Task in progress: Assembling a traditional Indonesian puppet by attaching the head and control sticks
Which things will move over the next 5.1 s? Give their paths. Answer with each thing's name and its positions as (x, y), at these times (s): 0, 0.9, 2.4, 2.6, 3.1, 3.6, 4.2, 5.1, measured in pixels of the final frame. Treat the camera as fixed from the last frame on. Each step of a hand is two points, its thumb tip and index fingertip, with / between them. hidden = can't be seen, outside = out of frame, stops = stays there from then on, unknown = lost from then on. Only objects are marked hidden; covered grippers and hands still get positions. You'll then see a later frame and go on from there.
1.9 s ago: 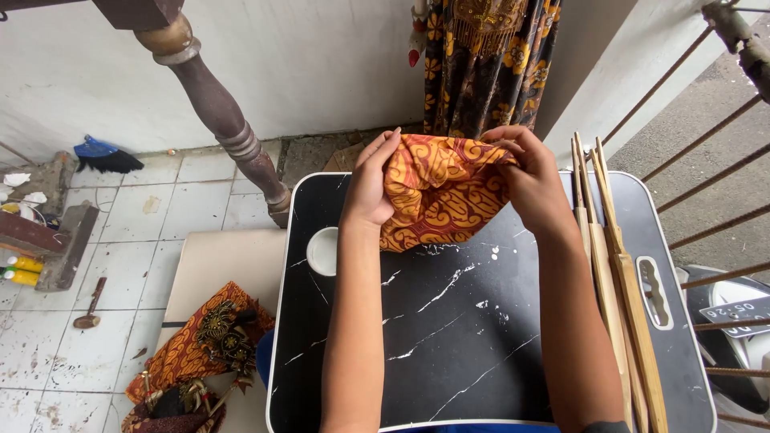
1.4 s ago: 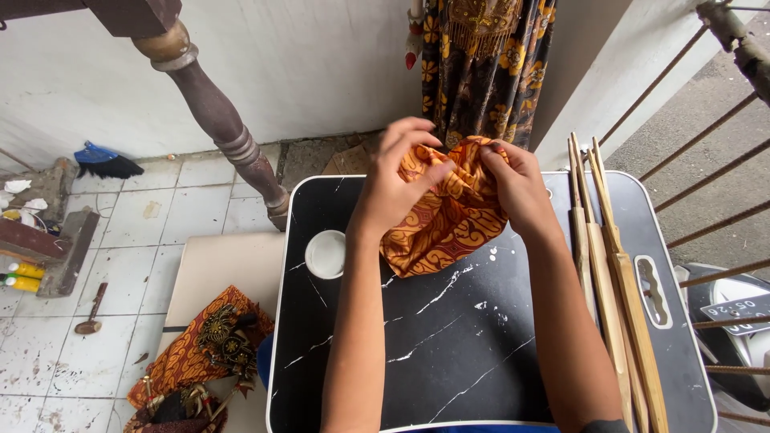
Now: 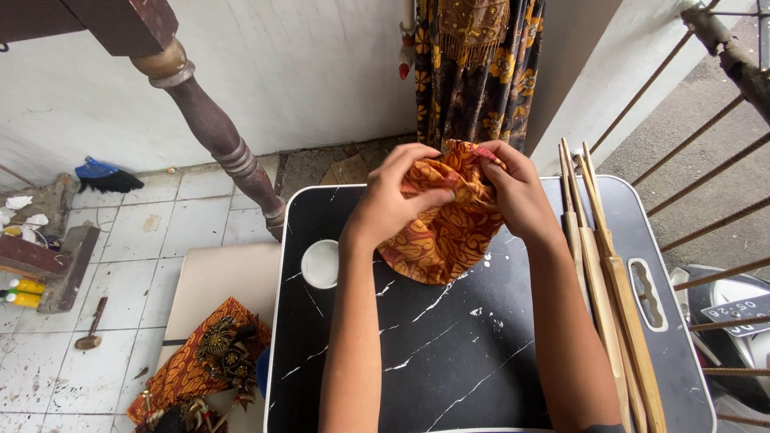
orange batik cloth: (443, 216) (429, 206) (440, 187) (439, 196) (457, 222) (441, 199) (462, 225) (444, 219)
left hand: (454, 190)/(438, 151) (382, 142)/(398, 144) (382, 149)/(389, 162) (383, 160)/(382, 164) (445, 188)/(445, 187) (391, 147)/(398, 144) (457, 228)/(438, 152) (418, 184)/(425, 171)
right hand: (483, 161)/(465, 153) (463, 207)/(483, 147) (457, 195)/(483, 148) (480, 173)/(468, 160) (476, 176)/(479, 138) (492, 183)/(479, 150) (457, 205)/(471, 148) (491, 187)/(473, 148)

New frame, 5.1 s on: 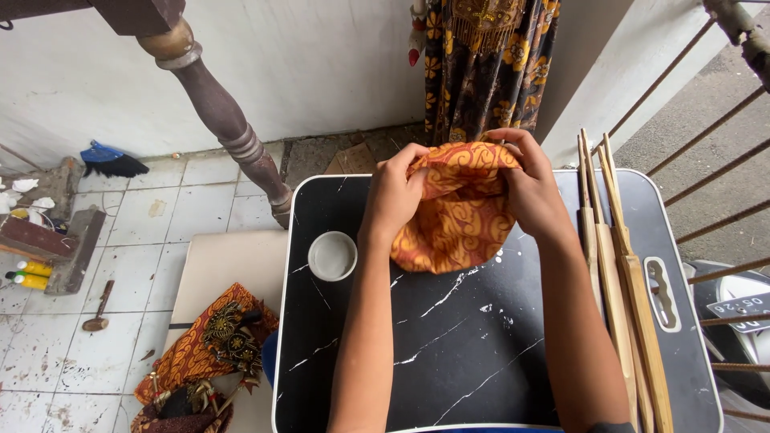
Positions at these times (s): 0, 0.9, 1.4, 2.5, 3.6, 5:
left hand: (429, 170)/(436, 157) (403, 176)/(404, 146) (431, 153)/(440, 161) (430, 160)/(438, 155) (421, 155)/(430, 156) (389, 169)/(392, 145)
right hand: (505, 175)/(488, 134) (489, 157)/(477, 164) (461, 184)/(488, 129) (464, 195)/(494, 124) (457, 197)/(471, 137) (501, 170)/(479, 150)

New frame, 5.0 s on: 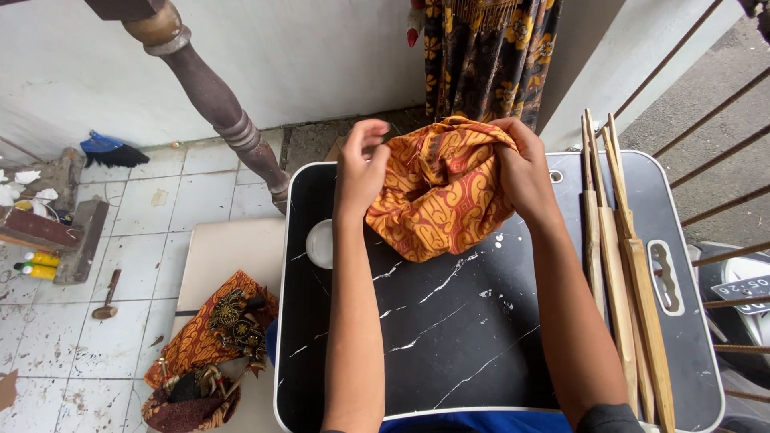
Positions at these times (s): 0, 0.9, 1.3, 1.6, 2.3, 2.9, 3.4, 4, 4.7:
orange batik cloth: (442, 189) (445, 200) (450, 185) (444, 190) (455, 210) (456, 215) (460, 215) (444, 197) (455, 194)
left hand: (385, 151)/(388, 127) (429, 137)/(425, 119) (403, 127)/(405, 110) (394, 130)/(398, 116) (440, 149)/(443, 150) (421, 135)/(425, 142) (425, 153)/(419, 147) (410, 134)/(406, 128) (412, 138)/(407, 121)
right hand: (500, 150)/(478, 129) (436, 170)/(466, 112) (446, 158)/(482, 103) (482, 146)/(478, 121) (482, 145)/(473, 125) (454, 175)/(456, 164) (462, 161)/(450, 171) (425, 160)/(459, 106) (495, 133)/(490, 115)

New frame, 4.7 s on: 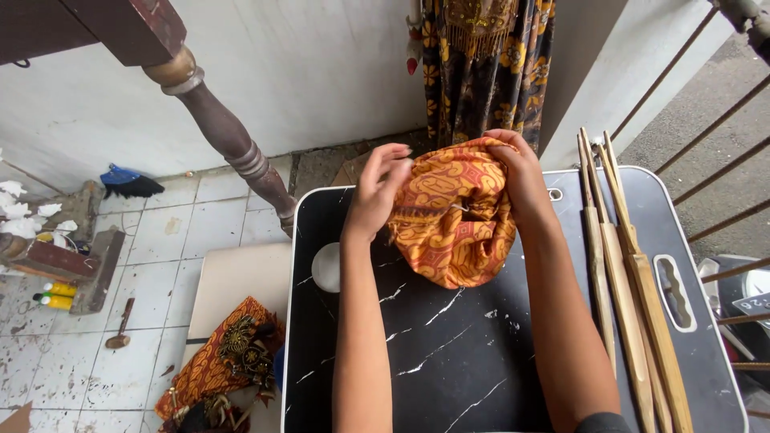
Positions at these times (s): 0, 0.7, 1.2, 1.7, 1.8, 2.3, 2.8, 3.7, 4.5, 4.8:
orange batik cloth: (455, 214) (446, 203) (449, 208) (452, 217) (453, 216) (446, 212) (452, 215) (440, 224) (439, 214) (445, 207)
left hand: (410, 162)/(406, 146) (415, 189)/(411, 138) (398, 159)/(410, 134) (433, 189)/(431, 183) (423, 191)/(422, 189) (399, 158)/(386, 155) (398, 158)/(395, 158) (416, 164)/(410, 155) (371, 147)/(388, 149) (381, 154)/(384, 154)
right hand: (491, 154)/(485, 136) (473, 165)/(473, 143) (473, 165)/(481, 146) (472, 165)/(478, 147) (474, 161)/(481, 144) (473, 164)/(479, 145) (470, 162)/(482, 132) (461, 185)/(472, 138) (469, 178)/(466, 137) (480, 164)/(479, 126)

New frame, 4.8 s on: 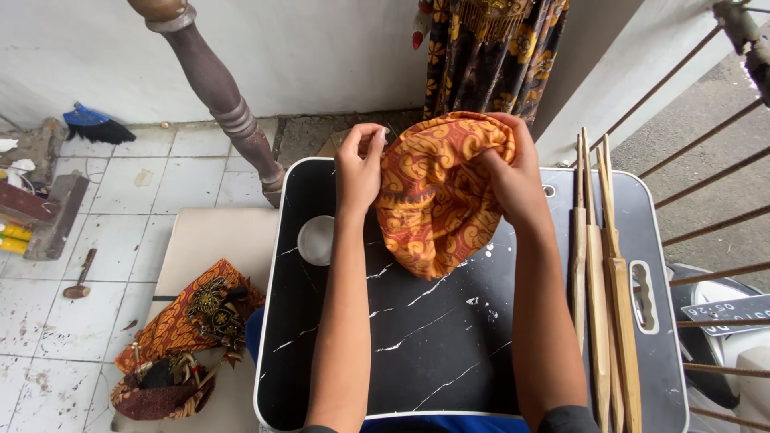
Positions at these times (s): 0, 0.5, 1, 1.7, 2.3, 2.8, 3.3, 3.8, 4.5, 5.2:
orange batik cloth: (440, 192) (450, 190) (442, 200) (443, 198) (435, 194) (446, 187) (456, 183) (441, 188) (456, 216) (463, 251)
left hand: (382, 130)/(385, 130) (453, 200)/(431, 124) (416, 162)/(419, 142) (406, 152)/(428, 164) (382, 134)/(400, 140) (398, 162)/(393, 126) (435, 191)/(425, 131) (394, 143)/(367, 115) (421, 178)/(405, 142) (442, 183)/(441, 176)
right hand: (482, 154)/(487, 115) (487, 137)/(484, 123) (487, 153)/(503, 117) (480, 152)/(473, 143) (478, 157)/(493, 122) (475, 167)/(484, 138) (499, 154)/(499, 122) (456, 182)/(471, 139) (473, 203)/(474, 170) (475, 202)/(484, 173)

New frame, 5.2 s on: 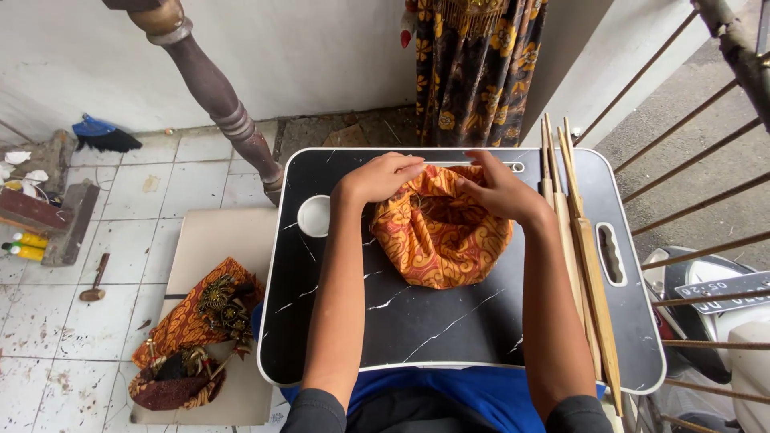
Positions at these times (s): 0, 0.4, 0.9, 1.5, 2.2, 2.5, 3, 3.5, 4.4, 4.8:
left hand: (422, 166)/(423, 161) (441, 100)/(442, 93) (615, 58)/(626, 48) outside unknown
right hand: (453, 183)/(462, 156) (511, 117)/(514, 86) outside outside unknown

